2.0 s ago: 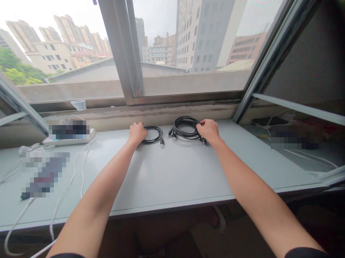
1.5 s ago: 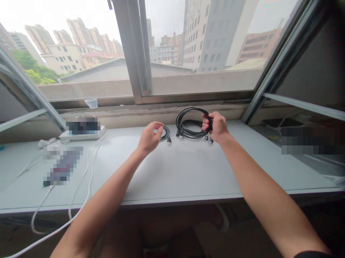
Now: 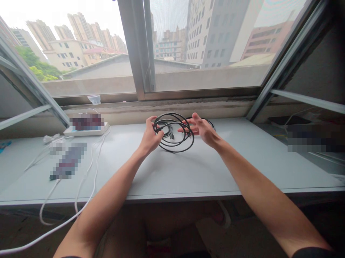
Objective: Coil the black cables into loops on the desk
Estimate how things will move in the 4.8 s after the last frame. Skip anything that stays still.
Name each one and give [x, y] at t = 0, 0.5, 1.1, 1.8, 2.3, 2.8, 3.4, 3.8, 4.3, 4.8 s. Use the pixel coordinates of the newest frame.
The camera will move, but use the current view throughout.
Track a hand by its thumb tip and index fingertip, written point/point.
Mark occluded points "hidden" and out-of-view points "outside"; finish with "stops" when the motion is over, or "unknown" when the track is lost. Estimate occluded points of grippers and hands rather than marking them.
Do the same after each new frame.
black cable: [174, 132] [173, 138] [171, 139] [171, 140] [166, 137] [172, 134] [164, 141] [164, 146] [168, 130] [168, 132]
left hand: [162, 132]/[157, 118] [166, 132]/[160, 125] [160, 126]/[162, 129] [156, 126]/[153, 132] [147, 123]/[147, 122] [148, 121]/[149, 132] [169, 134]/[169, 137] [181, 144]/[177, 148] [158, 126]/[158, 123] [159, 122]/[159, 126]
right hand: [190, 116]/[183, 125] [183, 129]/[185, 130] [186, 127]/[190, 130] [202, 126]/[198, 125] [201, 125]/[197, 124] [203, 119]/[199, 116] [180, 139]/[177, 131] [169, 152]/[169, 141] [184, 121]/[187, 128] [182, 125]/[188, 130]

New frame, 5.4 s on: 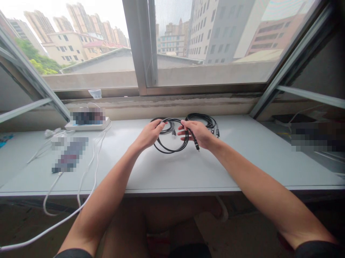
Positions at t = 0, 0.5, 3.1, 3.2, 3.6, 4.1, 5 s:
black cable: [171, 135] [179, 130] [171, 135] [171, 135] [168, 140] [164, 121] [158, 123]
black cable: [201, 121] [201, 121] [201, 121] [201, 121] [201, 121] [201, 121] [206, 115]
left hand: [165, 123]/[167, 128] [167, 123]/[163, 129] [161, 119]/[164, 120] unknown
right hand: [181, 121]/[184, 127] [187, 117]/[194, 125] [178, 121]/[176, 125] [177, 122]/[176, 126] [174, 130]/[173, 126] [204, 114]/[204, 115] [213, 115]/[212, 115]

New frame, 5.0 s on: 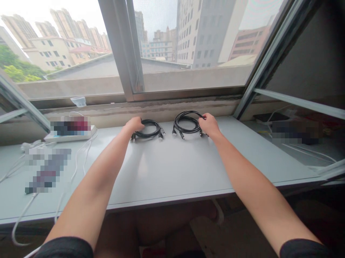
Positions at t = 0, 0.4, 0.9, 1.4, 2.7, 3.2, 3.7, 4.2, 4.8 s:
black cable: [189, 121] [190, 120] [173, 125] [160, 125] [164, 131] [159, 143] [158, 145] [156, 144] [153, 144]
left hand: [143, 127]/[142, 122] [145, 120]/[148, 117] [166, 132]/[164, 136] [162, 132]/[154, 134] [163, 138]/[161, 133] [154, 143]/[157, 135] [154, 144]/[155, 141] [152, 141]/[152, 138] [144, 156]/[140, 147]
right hand: [199, 119]/[199, 119] [198, 117]/[201, 115] [191, 115]/[186, 113] [170, 126]/[170, 122] [173, 122]/[171, 121] [177, 131]/[171, 129] [177, 129]/[173, 136] [175, 134]/[178, 139] [178, 133]/[177, 133]

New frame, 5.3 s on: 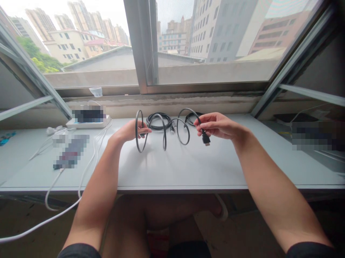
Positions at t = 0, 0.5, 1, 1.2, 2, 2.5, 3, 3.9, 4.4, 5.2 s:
black cable: [169, 130] [170, 127] [166, 129] [165, 130] [168, 135] [169, 122] [172, 122] [181, 129] [171, 125] [171, 142]
left hand: [152, 134]/[147, 134] [150, 125]/[148, 129] [155, 129]/[154, 131] [156, 130]/[155, 131] [182, 138]/[184, 129] [155, 119]/[156, 121] [159, 132]/[158, 124] [168, 125]/[168, 135] [163, 115]/[158, 123] unknown
right hand: [201, 127]/[196, 125] [211, 118]/[200, 111] [202, 120]/[193, 110] [196, 121]/[190, 112] [175, 138]/[174, 127] [200, 115]/[205, 121] [185, 120]/[188, 122] [186, 114]/[190, 121] [182, 120]/[182, 113] [173, 130]/[171, 127]

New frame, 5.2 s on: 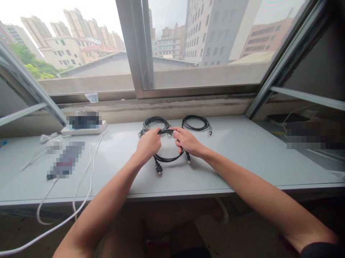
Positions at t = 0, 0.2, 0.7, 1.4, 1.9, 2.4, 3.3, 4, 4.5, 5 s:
black cable: [168, 146] [165, 148] [158, 121] [155, 122] stops
black cable: [196, 123] [196, 123] [196, 123] [201, 121] [204, 107] [174, 123] [174, 128] [172, 137] [174, 128] [172, 123]
right hand: [170, 135]/[168, 131] [174, 132]/[172, 130] [202, 125]/[211, 126] [207, 119]/[207, 119] [220, 104]/[219, 105] [180, 122]/[178, 122] [186, 119]/[184, 123] [194, 125]/[197, 129] [218, 106]/[216, 114] [214, 113]/[210, 110]

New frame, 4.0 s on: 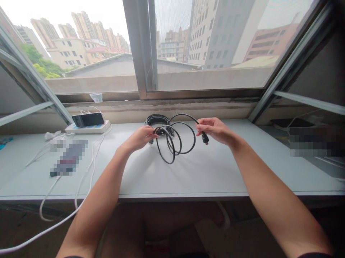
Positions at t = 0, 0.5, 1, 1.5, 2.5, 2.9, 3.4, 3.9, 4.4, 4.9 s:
black cable: [176, 138] [178, 129] [176, 124] [175, 118] [163, 141] [166, 127] [170, 127] [173, 138] [171, 142] [176, 150]
left hand: [159, 137]/[158, 138] [147, 122]/[146, 124] [147, 123]/[146, 126] [152, 124]/[152, 128] [181, 143]/[182, 137] [155, 122]/[156, 125] [160, 128]/[159, 127] [163, 125]/[165, 126] [162, 126]/[166, 124] [173, 131]/[172, 136]
right hand: [197, 127]/[200, 131] [222, 109]/[219, 116] [218, 115]/[214, 112] [205, 119]/[202, 112] [170, 148]/[172, 145] unknown

